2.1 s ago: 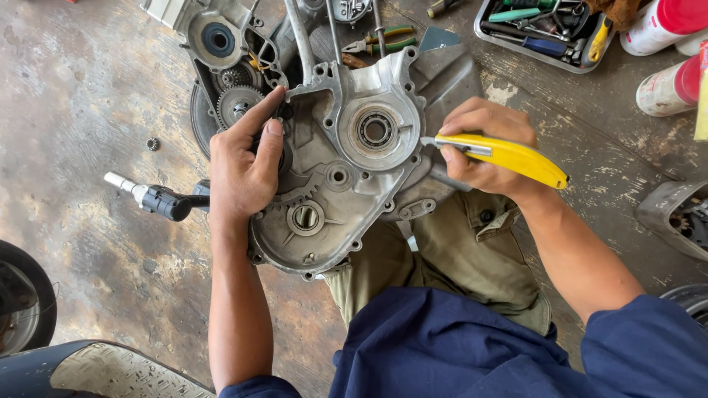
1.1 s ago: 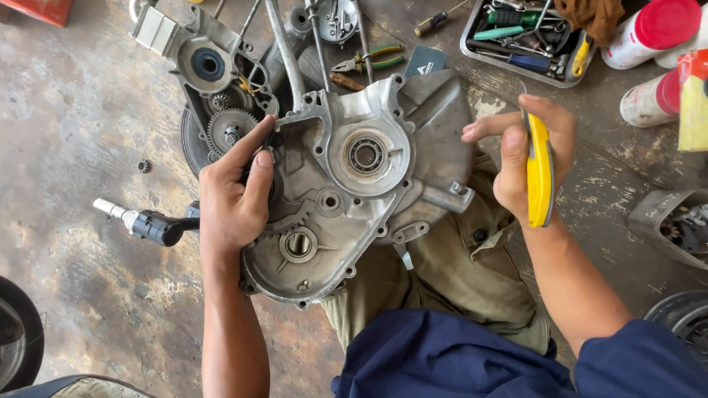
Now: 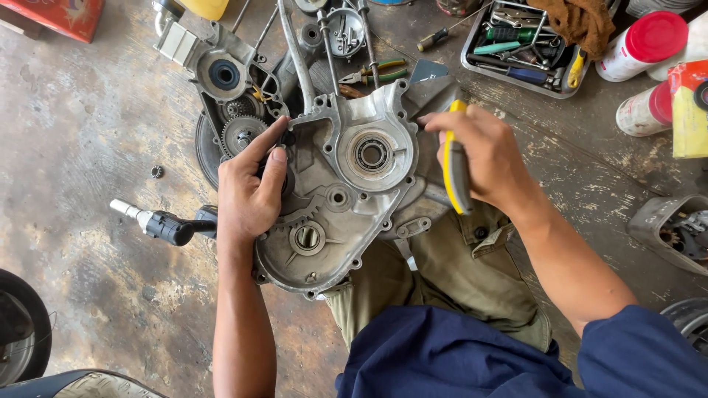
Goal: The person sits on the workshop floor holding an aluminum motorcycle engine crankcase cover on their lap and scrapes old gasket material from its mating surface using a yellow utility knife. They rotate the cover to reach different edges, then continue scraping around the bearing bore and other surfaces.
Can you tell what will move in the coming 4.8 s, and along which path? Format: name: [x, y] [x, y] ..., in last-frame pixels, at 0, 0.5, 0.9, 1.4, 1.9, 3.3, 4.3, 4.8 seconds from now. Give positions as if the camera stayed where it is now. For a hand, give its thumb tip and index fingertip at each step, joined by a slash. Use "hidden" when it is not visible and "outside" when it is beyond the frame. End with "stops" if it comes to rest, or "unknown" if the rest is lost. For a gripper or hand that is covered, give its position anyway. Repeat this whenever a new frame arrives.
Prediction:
yellow utility knife: [455, 155] [464, 175] [520, 172] [475, 213] [466, 218] [505, 167] [504, 161] [507, 155]
left hand: [275, 155]/[284, 122] [273, 157]/[282, 123] [277, 154]/[280, 119] [280, 153]/[281, 118] [281, 153]/[282, 120] [244, 149]/[286, 124] [233, 138]/[286, 121] [274, 148]/[294, 125]
right hand: [441, 134]/[432, 128] [441, 151]/[434, 152] [478, 149]/[453, 128] [424, 198]/[432, 191] [419, 201]/[427, 197] [473, 151]/[486, 130] [476, 151]/[483, 125] [483, 137]/[497, 109]

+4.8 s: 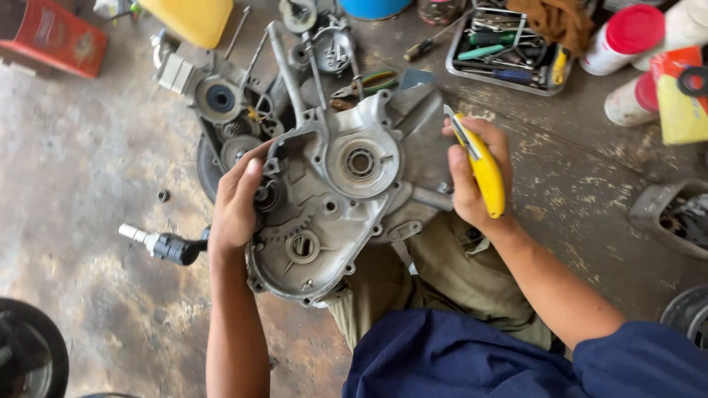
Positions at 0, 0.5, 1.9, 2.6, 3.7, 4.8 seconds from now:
aluminum crankcase half: [350, 190] [345, 184] [316, 69] [348, 73] [347, 77] [381, 63]
yellow utility knife: [479, 161] [476, 162] [440, 94] [458, 72] [541, 78] [628, 105]
left hand: [259, 164]/[279, 142] [279, 139]/[281, 130] [264, 115]/[219, 89] [311, 129]/[319, 114] [306, 135]/[339, 110] [335, 127]/[385, 90]
right hand: [455, 145]/[466, 120] [456, 146]/[472, 112] [402, 78]/[425, 50] [419, 72]/[432, 46] [480, 66]/[523, 17] [569, 106]/[616, 46]

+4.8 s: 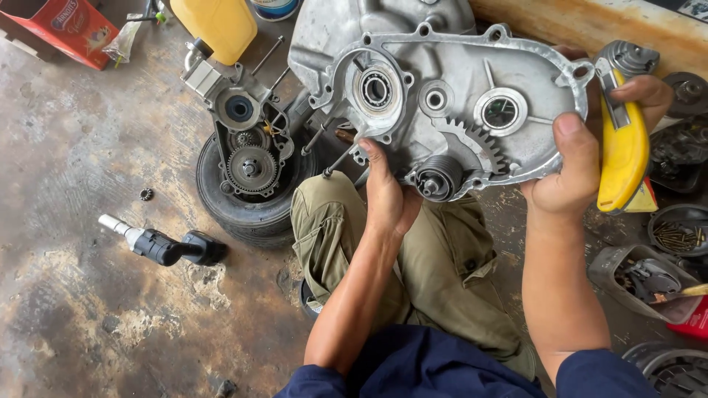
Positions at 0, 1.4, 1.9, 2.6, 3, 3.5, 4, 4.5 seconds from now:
aluminum crankcase half: [420, 91] [425, 89] [437, 81] [399, 79] [395, 81] [392, 79] [397, 73] [387, 78]
yellow utility knife: [622, 135] [629, 152] outside [635, 55] [616, 61] [605, 79] [578, 76] [560, 76]
left hand: [361, 143]/[405, 121] [338, 102]/[349, 130] [333, 116]/[342, 144] [320, 140]/[329, 156] [319, 148]/[327, 156] [283, 164]/[288, 164] [475, 18]/outside [449, 11]/outside
right hand: [577, 133]/[613, 93] [575, 153]/[630, 116] [636, 99]/[704, 41] [581, 68]/[617, 17] [566, 58]/[606, 22] [569, 57]/[593, 38] [548, 47]/[571, 36] [527, 53]/[548, 39]

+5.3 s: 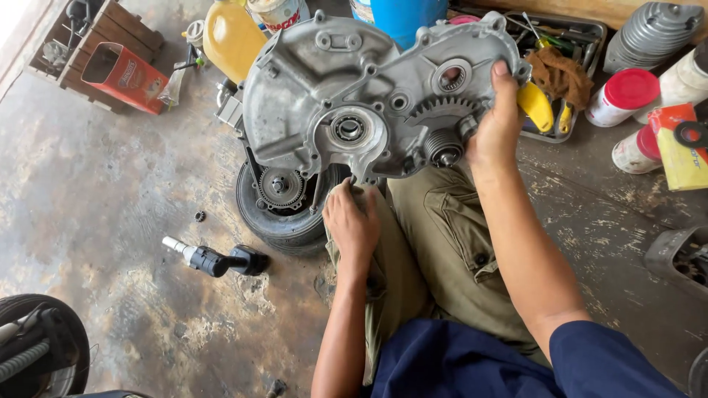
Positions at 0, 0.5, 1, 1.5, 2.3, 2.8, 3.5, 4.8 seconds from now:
aluminum crankcase half: [371, 102] [378, 91] [402, 79] [392, 141] [380, 180] [379, 184] [376, 179] [369, 177]
yellow utility knife: [533, 104] [536, 109] [552, 146] [528, 220] [540, 219] [449, 191] [455, 193] [448, 199]
small steel stud nut: hidden hidden hidden [253, 174] [244, 210] [241, 204] [240, 203] [232, 205]
left hand: [371, 191]/[351, 180] [355, 171]/[356, 164] [367, 132]/[350, 143] [346, 167]/[324, 178] [323, 207]/[320, 213] [326, 207]/[317, 217] [237, 205]/[244, 189] [243, 241]/[253, 226]
right hand: [502, 71]/[484, 60] [509, 73]/[490, 58] [533, 96]/[520, 81] [487, 190]/[509, 194] [513, 199]/[516, 191] [416, 176]/[442, 163] [430, 169]/[443, 163] [431, 170]/[435, 167]

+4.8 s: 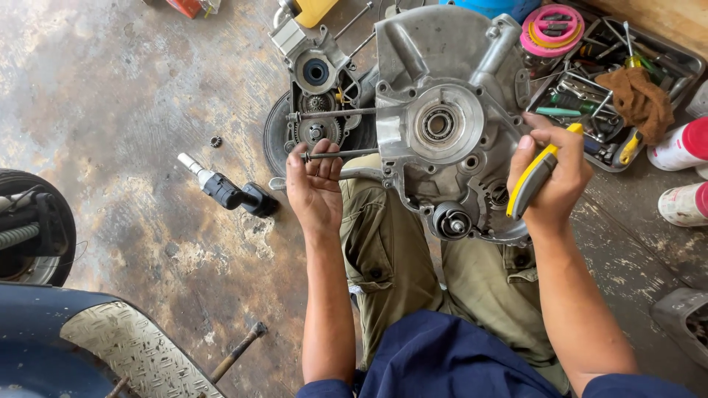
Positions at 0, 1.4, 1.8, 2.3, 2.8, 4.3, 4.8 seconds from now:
aluminum crankcase half: [456, 127] [459, 127] [457, 129] [475, 127] stops
yellow utility knife: [538, 175] [530, 183] [528, 183] [397, 162] [367, 159] stops
small steel stud nut: [297, 116] [302, 119] [303, 121] [311, 122] stops
small steel stud nut: [305, 156] [312, 159] [315, 161] stops
left hand: [293, 160]/[304, 147] [291, 124]/[297, 110] [290, 125]/[300, 115] [301, 127]/[302, 105] [299, 127]/[309, 118] [304, 129]/[300, 122] [302, 131]/[302, 126]
right hand: [528, 139]/[539, 135] [518, 148]/[525, 142] [518, 149]/[525, 145] [364, 165]/[366, 135] [338, 165]/[339, 133] [346, 160]/[345, 134] [345, 161]/[345, 134]

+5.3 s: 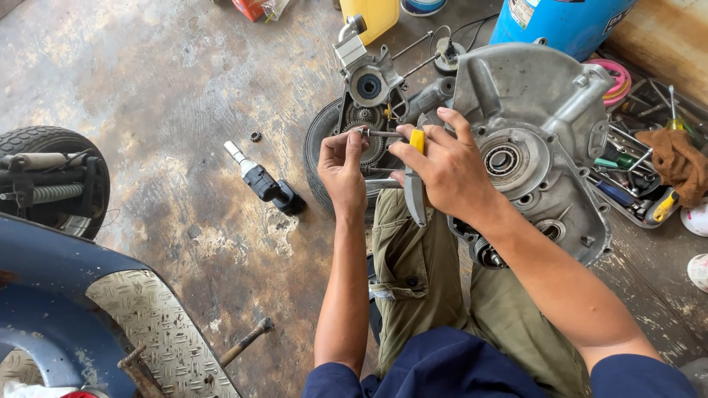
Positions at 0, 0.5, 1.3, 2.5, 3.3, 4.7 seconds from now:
left hand: [353, 137]/[351, 137] [353, 139]/[351, 138] [353, 137]/[350, 136] [353, 173]/[352, 158] [352, 175]/[350, 162] [343, 173]/[348, 165]

